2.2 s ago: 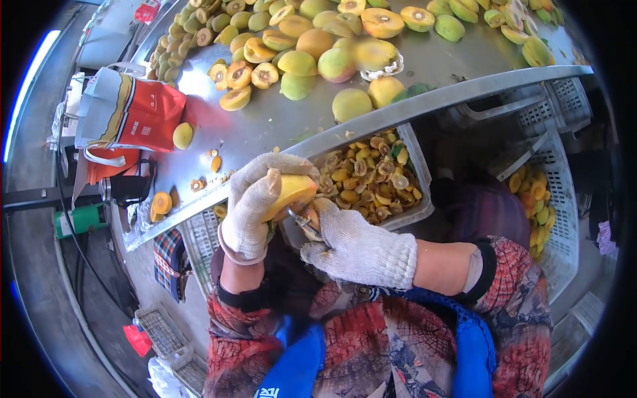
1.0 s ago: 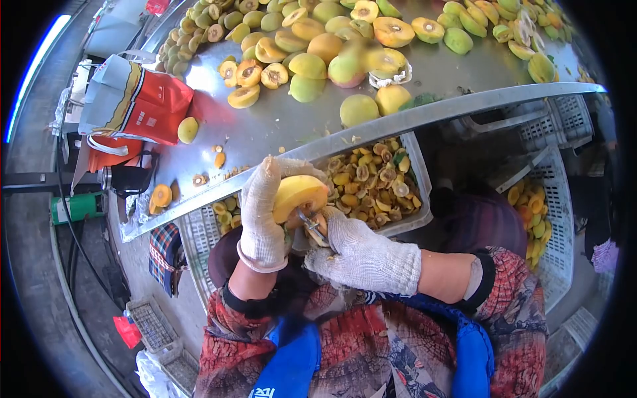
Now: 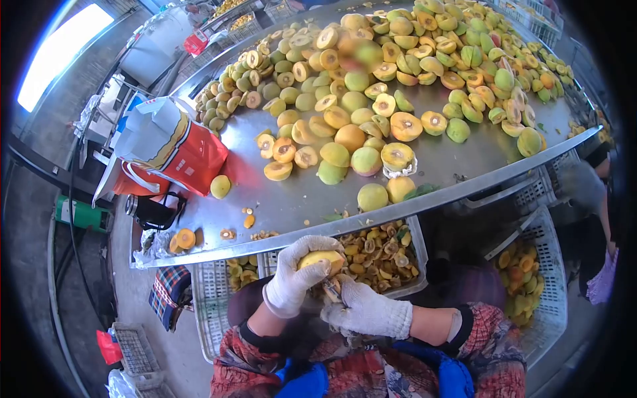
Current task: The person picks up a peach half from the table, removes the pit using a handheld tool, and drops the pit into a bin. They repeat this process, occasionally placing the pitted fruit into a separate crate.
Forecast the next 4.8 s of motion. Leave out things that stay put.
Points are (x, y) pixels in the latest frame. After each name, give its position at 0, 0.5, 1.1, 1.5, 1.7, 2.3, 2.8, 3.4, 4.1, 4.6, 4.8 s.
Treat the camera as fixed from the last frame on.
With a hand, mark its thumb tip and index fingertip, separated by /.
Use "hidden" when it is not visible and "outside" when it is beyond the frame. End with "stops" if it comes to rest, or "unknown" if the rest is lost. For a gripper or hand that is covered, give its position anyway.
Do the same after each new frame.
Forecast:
metal loop pitting tool with wooden handle: (331, 291) (335, 290) (334, 290) (340, 297) (338, 294) (339, 277) (343, 271) (361, 233) (341, 258) (338, 241) (335, 245)
yellow peach half: (321, 263) (331, 264) (335, 263) (338, 272) (335, 270) (328, 266) (300, 261) (329, 270) hidden hidden hidden
yellow peach half: (278, 170) (278, 170) (278, 170) (278, 170) (278, 170) (278, 170) (278, 170) (278, 170) (278, 170) (292, 188) (316, 225)
left hand: (329, 265)/(334, 246) (337, 269)/(349, 257) (342, 261)/(351, 252) (334, 273)/(353, 260) (321, 264)/(346, 255) (318, 246)/(331, 242) (269, 240)/(293, 235) (303, 247)/(328, 240) (263, 169)/(248, 163) (297, 187)/(296, 173) (313, 213)/(322, 205)
right hand: (326, 310)/(327, 297) (331, 323)/(329, 320) (330, 314)/(335, 303) (338, 329)/(335, 327) (337, 326)/(332, 322) (354, 278)/(353, 265) (362, 280)/(361, 270) (342, 263)/(348, 246) (357, 267)/(356, 256) (330, 263)/(341, 234) (333, 267)/(337, 242)

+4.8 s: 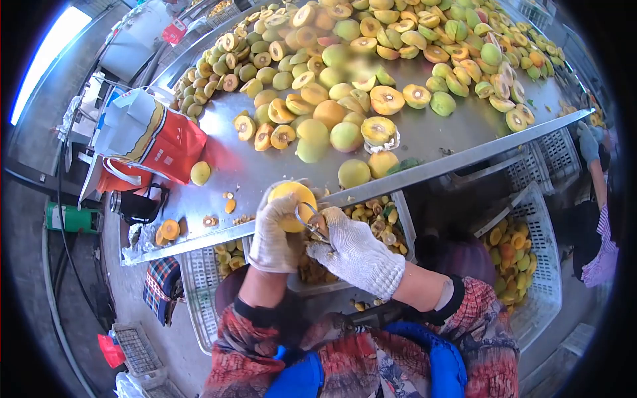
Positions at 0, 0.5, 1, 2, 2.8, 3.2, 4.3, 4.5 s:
metal loop pitting tool with wooden handle: (315, 225) (322, 229) (320, 236) (327, 228) (323, 234) (318, 243) (323, 249) (323, 254)
yellow peach half: (293, 205) (306, 221) (313, 230) (299, 220) (312, 231) (309, 238) (315, 223) (321, 229)
left hand: (288, 193)/(299, 184) (266, 198)/(307, 191) (286, 208)/(315, 202) (270, 205)/(295, 191) (289, 214)/(310, 205) (286, 221)/(304, 214) (309, 216)/(320, 204) (324, 222)/(328, 215)
right hand: (314, 249)/(316, 222) (328, 255)/(328, 234) (324, 259)/(325, 235) (327, 248)/(335, 230) (327, 259)/(325, 234) (323, 266)/(325, 239) (320, 270)/(324, 243) (319, 276)/(324, 247)

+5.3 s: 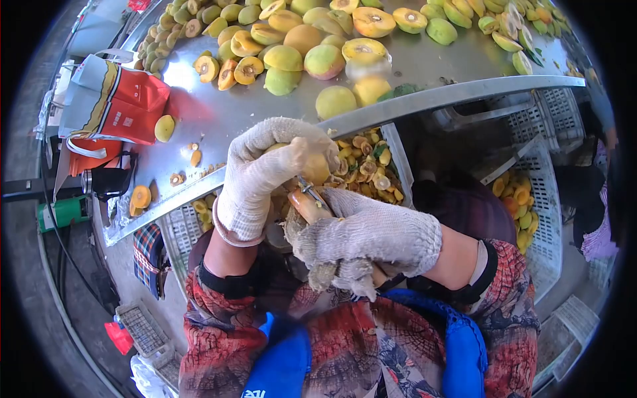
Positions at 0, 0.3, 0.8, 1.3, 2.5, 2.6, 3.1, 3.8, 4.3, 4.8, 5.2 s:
metal loop pitting tool with wooden handle: (311, 198) (299, 201) (294, 179) (301, 197) (291, 222) (290, 220) (298, 197) (298, 168) (296, 182) (293, 202) (291, 212)
yellow peach half: (304, 163) (287, 171) (278, 162) (247, 177) (165, 217) hidden hidden hidden hidden hidden hidden
small yellow-orange peach half: (249, 70) (249, 70) (249, 70) (249, 70) (249, 70) (249, 70) (255, 66) (267, 150) (270, 174) (274, 191) (275, 201)
left hand: (294, 141)/(318, 141) (233, 135)/(299, 143) (228, 132)/(268, 132) (199, 150)/(242, 139) (177, 208)/(168, 200) (167, 206)/(154, 193) (248, 68)/(248, 57) (213, 124)/(264, 114) (216, 152)/(267, 143) (213, 171)/(266, 160) (218, 189)/(266, 175)
right hand: (306, 247)/(297, 240) (296, 235)/(299, 215) (326, 190)/(315, 163) (312, 224)/(322, 191) (319, 236)/(314, 214) (312, 238)/(313, 214) (305, 219)/(307, 194) (299, 202)/(304, 165) (307, 222)/(300, 182) (300, 232)/(303, 201) (292, 242)/(289, 204)

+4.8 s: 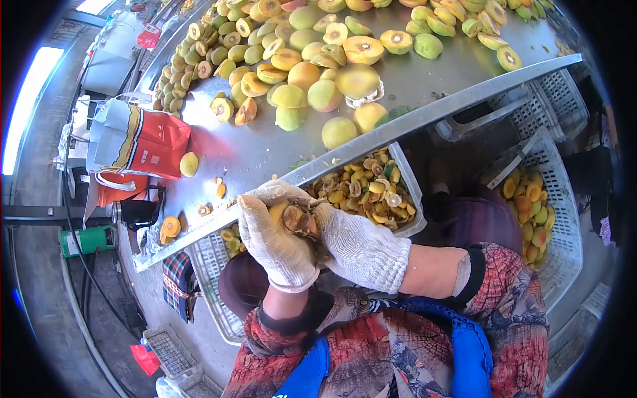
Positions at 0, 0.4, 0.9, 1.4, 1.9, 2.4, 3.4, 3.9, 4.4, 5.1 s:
metal loop pitting tool with wooden handle: (306, 224) (305, 232) (304, 241) (305, 246) (305, 256) (311, 255) (326, 236) (312, 239) (305, 239) (299, 213)
small yellow-orange peach half: (287, 216) (288, 223) (293, 229) (296, 231) (302, 239) (299, 231) (230, 237) (240, 235) hidden hidden
left hand: (237, 203)/(279, 191) (241, 216)/(279, 203) (252, 216)/(285, 206) (259, 219)/(292, 213) (297, 220)/(311, 226) (274, 212)/(310, 225) (194, 217)/(217, 216) (202, 218)/(234, 213) (184, 221)/(176, 216) (263, 116)/(249, 107)
right hand: (313, 249)/(314, 223) (307, 258)/(303, 226) (312, 270)/(309, 240) (309, 273)/(307, 244) (308, 279)/(311, 250) (309, 290)/(313, 292) (346, 231)/(347, 225) (332, 236)/(334, 228) (324, 253)/(326, 235) (306, 236)/(313, 210)

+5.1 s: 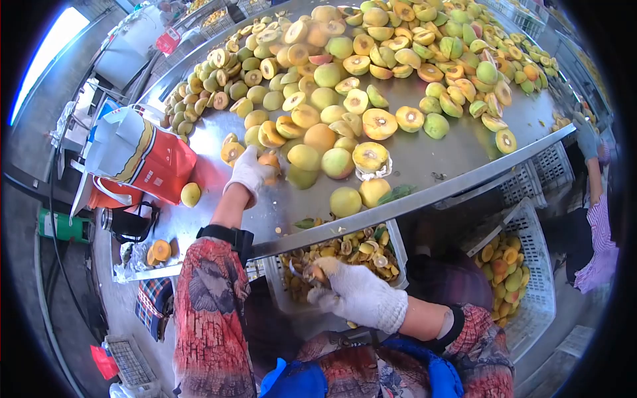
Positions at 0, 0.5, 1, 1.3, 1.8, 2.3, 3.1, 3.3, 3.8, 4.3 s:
metal loop pitting tool with wooden handle: (309, 274) (324, 254) (317, 263) (319, 264) (315, 279) (315, 289) (327, 280) (314, 272) (318, 294) (324, 279)
orange peach half: (269, 164) (301, 237) (305, 262) (305, 264) (305, 275) (314, 278) (320, 260) (323, 260) (323, 284) (322, 260)
left hand: (275, 168)/(263, 155) (267, 213)/(298, 207) (276, 238)/(300, 236) (273, 239)/(304, 238) (271, 252)/(304, 252) (310, 253)/(327, 261) (321, 245)/(329, 228) (327, 242)/(329, 233) (351, 275)/(343, 272) (317, 237)/(333, 245)
right hand: (314, 295)/(320, 273) (321, 278)/(331, 252) (326, 289)/(323, 264) (326, 293)/(322, 264) (320, 301)/(317, 280) (318, 305)/(317, 280) (324, 300)/(315, 289) (309, 301)/(303, 282) (313, 315)/(307, 302) (320, 310)/(320, 301)

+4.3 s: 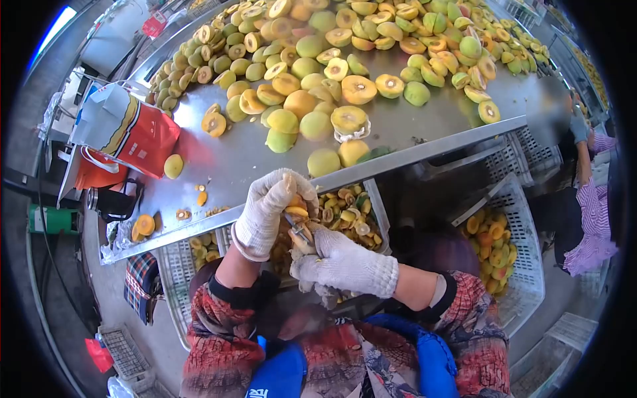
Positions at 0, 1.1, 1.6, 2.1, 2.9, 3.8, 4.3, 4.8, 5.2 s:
metal loop pitting tool with wooden handle: (300, 234) (293, 245) (293, 241) (293, 213) (290, 220) (292, 221) (291, 223) (285, 232) (285, 239)
orange peach half: (296, 209) (215, 233) hidden hidden hidden hidden hidden hidden hidden
yellow-green peach half: (283, 121) (283, 121) (283, 121) (267, 117) (277, 213) (273, 216) (279, 219) (277, 226) (279, 226)
left hand: (289, 181)/(307, 196) (171, 211)/(217, 197) (251, 158)/(234, 124) (265, 102)/(271, 104) (252, 188)/(282, 187) (241, 206)/(261, 191) (255, 206)/(271, 193) (257, 218)/(270, 202) (265, 215)/(275, 204)
right hand: (296, 266)/(297, 258) (311, 252)/(314, 239) (311, 251)/(310, 238) (300, 239)/(304, 209) (301, 250)/(289, 217) (302, 246)/(295, 219) (299, 252)/(293, 223) (295, 253)/(294, 235) (291, 263)/(290, 243)

